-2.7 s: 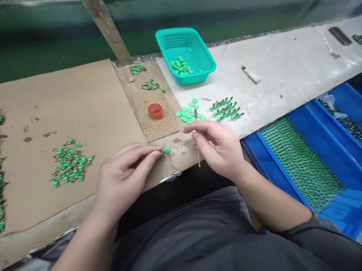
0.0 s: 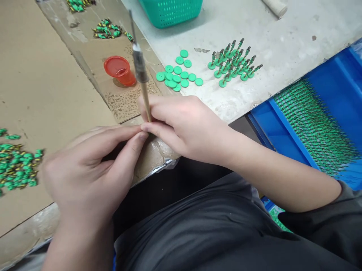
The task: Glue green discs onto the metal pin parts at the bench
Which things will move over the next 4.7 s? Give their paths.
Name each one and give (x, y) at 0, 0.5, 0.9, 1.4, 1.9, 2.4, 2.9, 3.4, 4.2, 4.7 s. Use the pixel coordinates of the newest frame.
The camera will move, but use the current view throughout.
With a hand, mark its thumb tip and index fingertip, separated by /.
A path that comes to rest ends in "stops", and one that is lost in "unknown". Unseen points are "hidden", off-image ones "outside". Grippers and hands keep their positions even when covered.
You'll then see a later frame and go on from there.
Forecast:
wooden glue applicator stick with metal tip: (141, 79) (182, 84) (172, 90) (144, 94) (194, 110) (189, 116) (197, 145) (250, 145) (283, 135) (259, 162)
small green and gold pin part: hidden (148, 132) (137, 137) (116, 146) (77, 163) hidden (140, 96) hidden hidden hidden
green disc: hidden (152, 133) (145, 140) (130, 152) (107, 172) hidden (153, 104) hidden hidden hidden
green disc: hidden hidden (193, 103) (193, 103) (193, 103) (193, 103) (193, 103) hidden hidden (158, 130)
right hand: (140, 124)/(157, 135) (149, 122)/(158, 134) (140, 130)/(150, 138) (138, 125)/(144, 138) (164, 133)/(174, 138) (164, 136)/(171, 141) (173, 161)/(178, 165) (234, 156)/(233, 162) (276, 153)/(254, 145) (252, 192)/(224, 151)

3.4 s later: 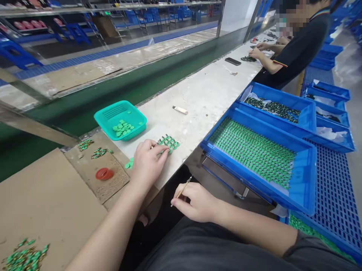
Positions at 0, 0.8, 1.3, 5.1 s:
wooden glue applicator stick with metal tip: (182, 191) (186, 183) (165, 206) (118, 206)
green disc: hidden hidden (127, 204) (137, 201)
left hand: (166, 149)/(169, 149) (147, 174)/(150, 175) (122, 210)/(127, 204) (138, 239)/(138, 220)
right hand: (169, 203)/(173, 207) (181, 195)/(174, 194) (163, 223)/(149, 207) (109, 210)/(115, 217)

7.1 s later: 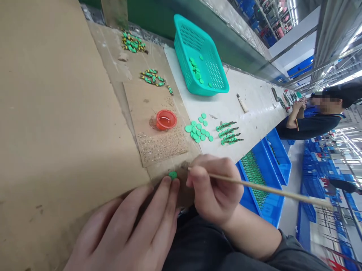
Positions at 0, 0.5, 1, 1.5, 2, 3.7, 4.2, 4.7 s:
wooden glue applicator stick with metal tip: (257, 187) (240, 201) (236, 200) (243, 174) (255, 179) hidden hidden (212, 200)
green disc: hidden hidden (172, 175) (171, 176) (172, 191) stops
right hand: (194, 171)/(193, 179) (182, 187)/(185, 199) (180, 185)/(184, 198) (210, 170)/(208, 183) (235, 185)/(218, 183) unknown

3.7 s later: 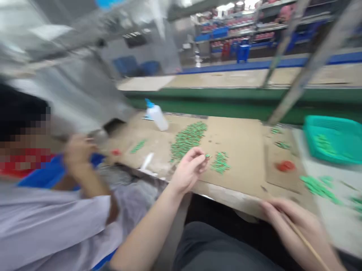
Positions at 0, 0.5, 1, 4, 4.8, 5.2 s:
wooden glue applicator stick with metal tip: (294, 228) (290, 212) (312, 213) (299, 174) (310, 187) (308, 188)
small green and gold pin part: (207, 156) (247, 190) (259, 188) hidden hidden hidden
left hand: (206, 152)/(204, 157) (246, 188)/(239, 185) (260, 187)/(254, 185) (277, 191)/(274, 188) (277, 191)/(277, 190) (279, 192)/(278, 191)
right hand: (257, 207)/(259, 212) (250, 189)/(255, 198) (318, 209)/(304, 188) (287, 189)/(284, 197) (293, 194)/(283, 191) (291, 195)/(282, 193)

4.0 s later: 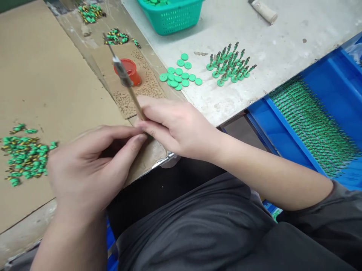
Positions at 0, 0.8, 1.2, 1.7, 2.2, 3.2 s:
wooden glue applicator stick with metal tip: (127, 83) (155, 96) (151, 99) (166, 83) (180, 111) (259, 142)
right hand: (131, 125)/(151, 135) (139, 126)/(142, 129) (136, 131)/(141, 134) (139, 104)/(163, 123) (151, 125)/(173, 135) (249, 149)/(247, 158)

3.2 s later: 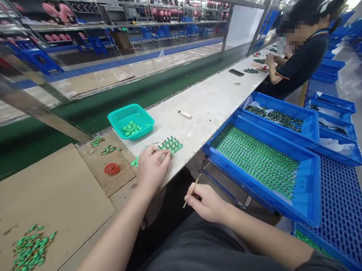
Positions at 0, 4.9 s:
wooden glue applicator stick with metal tip: (192, 190) (151, 170)
right hand: (184, 197)/(188, 203) (138, 169)/(136, 170)

